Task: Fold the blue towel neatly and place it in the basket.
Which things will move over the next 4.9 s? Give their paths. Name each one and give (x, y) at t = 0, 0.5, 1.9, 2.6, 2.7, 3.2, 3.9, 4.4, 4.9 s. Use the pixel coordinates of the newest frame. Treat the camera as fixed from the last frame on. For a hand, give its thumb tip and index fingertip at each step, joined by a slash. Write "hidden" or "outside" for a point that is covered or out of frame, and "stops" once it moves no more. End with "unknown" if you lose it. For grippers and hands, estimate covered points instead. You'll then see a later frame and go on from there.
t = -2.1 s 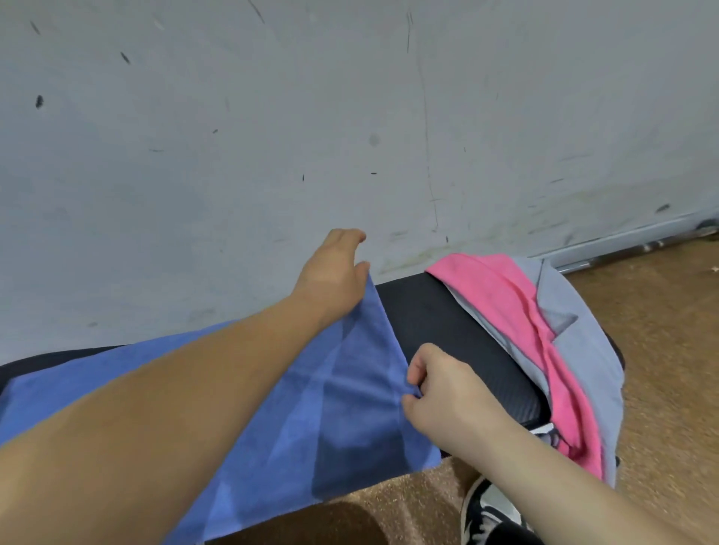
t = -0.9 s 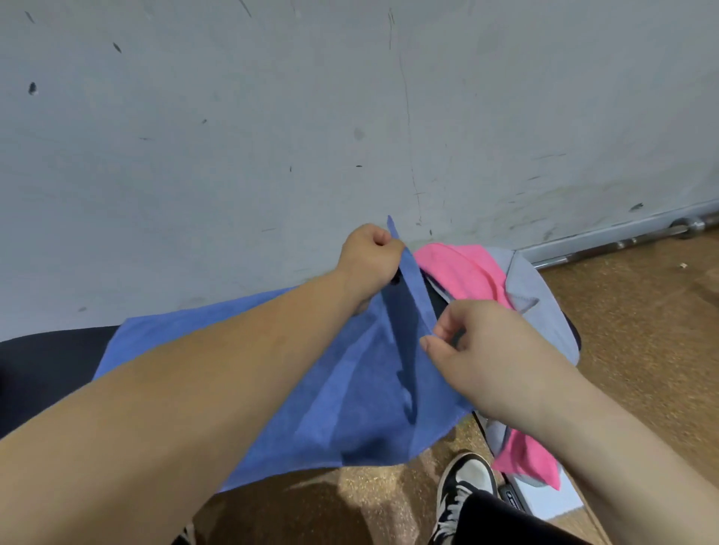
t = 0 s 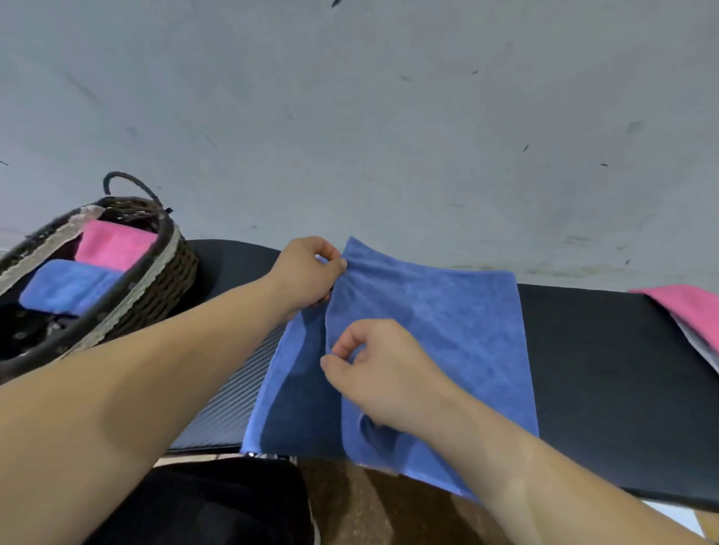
blue towel: (433, 337) (372, 376) (433, 392) (425, 396) (418, 391) (452, 384) (493, 378) (459, 370) (455, 365)
left hand: (340, 261)/(336, 268) (299, 306)/(293, 311) (369, 363)/(354, 366) (346, 404)/(340, 400) (334, 404)/(326, 396) (398, 423)/(387, 374) (486, 409)/(446, 339) (430, 344)/(419, 303) (419, 483)/(393, 432)
right hand: (330, 353)/(343, 366) (368, 348)/(368, 336) (367, 278)/(381, 282) (371, 258)/(379, 269) (366, 265)/(375, 282) (437, 317)/(459, 293) (535, 371)/(566, 401) (509, 417)/(522, 348) (499, 399)/(511, 348)

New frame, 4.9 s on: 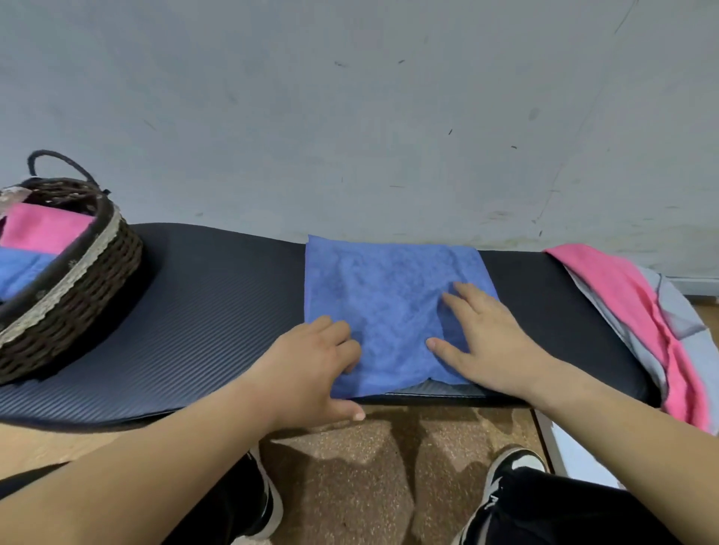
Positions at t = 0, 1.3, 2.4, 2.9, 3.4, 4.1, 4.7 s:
blue towel: (393, 315) (408, 344) (393, 325) (378, 317) (409, 327) (437, 337) (435, 321)
left hand: (366, 413)/(342, 375) (295, 338)/(306, 341) (316, 299)/(311, 295) (315, 280)/(303, 285) (382, 265)/(382, 259) (426, 302)/(435, 286) (430, 355)/(431, 299)
right hand: (429, 338)/(441, 300) (532, 351)/(528, 351) (452, 289)/(453, 268) (431, 318)/(432, 275) (443, 299)/(442, 284) (444, 302)/(468, 315) (443, 326)/(442, 267)

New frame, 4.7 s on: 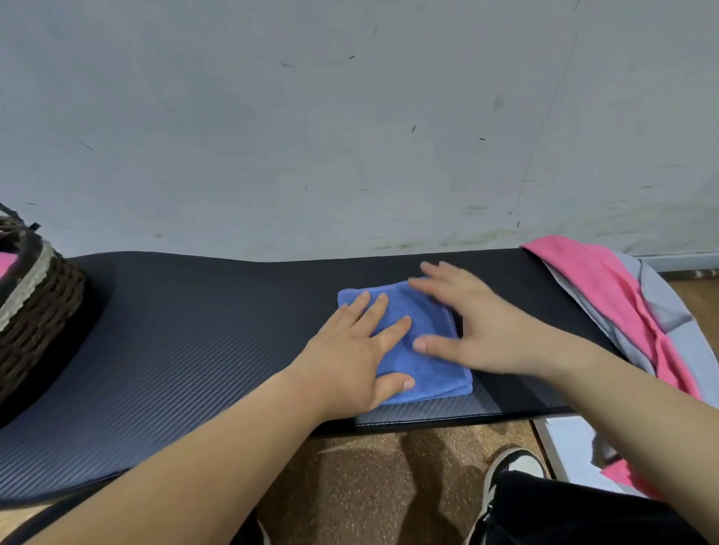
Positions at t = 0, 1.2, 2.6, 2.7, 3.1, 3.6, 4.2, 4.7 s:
blue towel: (410, 337) (416, 313) (237, 323) (148, 326) outside outside outside outside
left hand: (407, 376)/(405, 312) (428, 332)/(418, 324) (227, 327)/(224, 306) (139, 325)/(159, 310) outside outside outside outside
right hand: (418, 343)/(413, 278) (423, 369)/(410, 298) (294, 340)/(305, 282) (225, 339)/(244, 266) outside/(28, 248) outside outside outside

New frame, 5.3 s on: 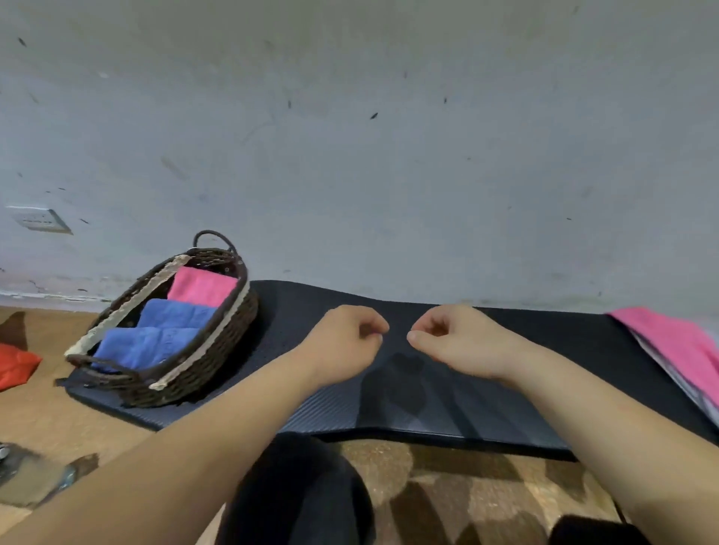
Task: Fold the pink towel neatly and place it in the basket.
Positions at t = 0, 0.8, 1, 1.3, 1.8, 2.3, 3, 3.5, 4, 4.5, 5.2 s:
pink towel: (677, 343) outside outside outside outside outside (528, 442) (461, 360) (441, 365) (439, 360) (520, 354)
left hand: (378, 334)/(391, 328) (630, 387)/(643, 384) (627, 393)/(639, 391) (639, 390)/(652, 377) (594, 352)/(608, 343) (489, 392)/(460, 357) (371, 340)/(336, 344) (352, 289)/(347, 278) (397, 374)/(375, 333) (371, 363)/(360, 334) (489, 350)/(495, 347)
right hand: (409, 333)/(411, 341) outside outside outside (676, 355)/(689, 356) (592, 330)/(598, 340) (551, 330)/(556, 341) (521, 302)/(515, 292) (431, 390)/(450, 341) (450, 382)/(453, 347) (551, 393)/(547, 396)

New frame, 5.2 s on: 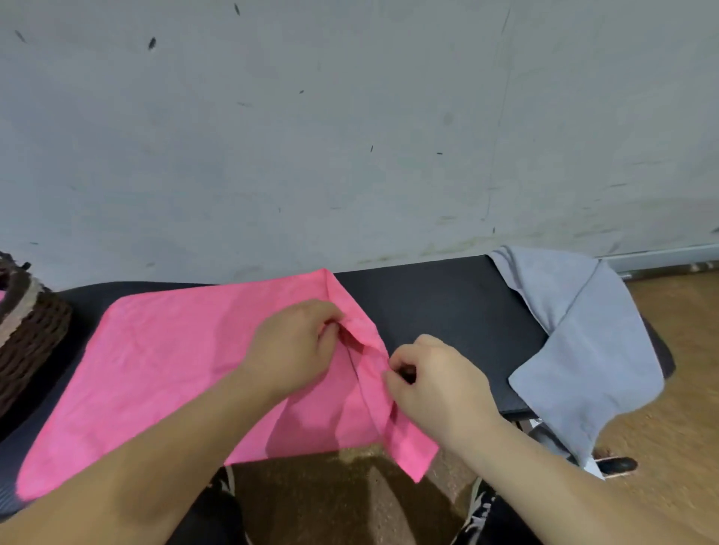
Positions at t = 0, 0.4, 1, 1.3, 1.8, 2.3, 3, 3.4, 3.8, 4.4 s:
pink towel: (230, 360) (341, 370) (289, 336) (293, 323) (377, 358) (347, 369) (257, 342) (245, 373) (290, 369) (274, 371)
left hand: (329, 326)/(340, 319) (418, 251)/(429, 239) (439, 331)/(429, 294) (472, 282)/(431, 292) (485, 254)/(476, 270) (390, 248)/(389, 253) (162, 295)/(160, 271) (168, 368)/(162, 361) (212, 372)/(191, 365) (200, 380)/(172, 382)
right hand: (389, 365)/(390, 368) (481, 306)/(479, 321) (466, 368)/(478, 372) (479, 356)/(481, 349) (537, 319)/(534, 327) (406, 328)/(417, 339) (147, 370)/(153, 376) (258, 361)/(274, 321) (316, 388)/(349, 328) (241, 283)/(245, 280)

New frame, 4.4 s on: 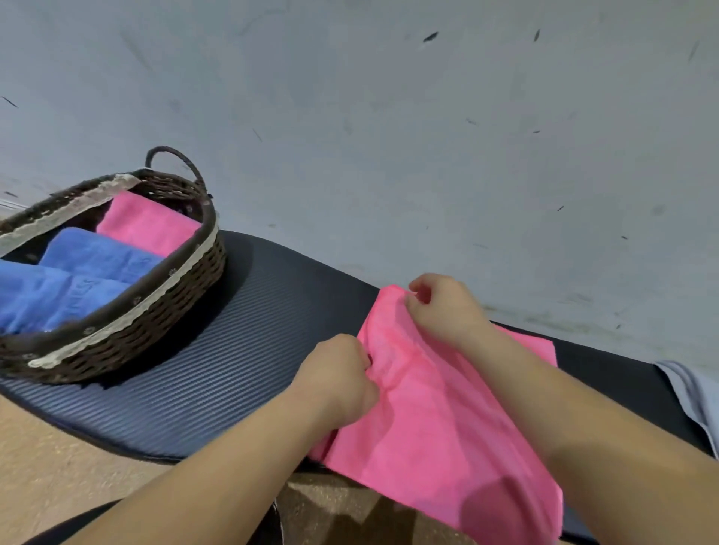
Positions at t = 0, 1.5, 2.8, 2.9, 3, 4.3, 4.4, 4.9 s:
pink towel: (438, 410) (431, 410) (494, 408) (502, 403) (504, 406) (522, 474) (519, 459) (485, 415)
left hand: (360, 388)/(348, 384) (316, 399)/(306, 384) (475, 446)/(475, 373) (475, 439)/(471, 367) (480, 441)/(468, 368) (404, 450)/(440, 448) (411, 417)/(436, 413) (405, 355)/(412, 341)
right hand: (411, 299)/(408, 294) (407, 324)/(417, 296) (526, 449)/(529, 389) (519, 458)/(534, 396) (520, 472)/(538, 406) outside (649, 499)/(645, 506) (576, 396)/(571, 394)

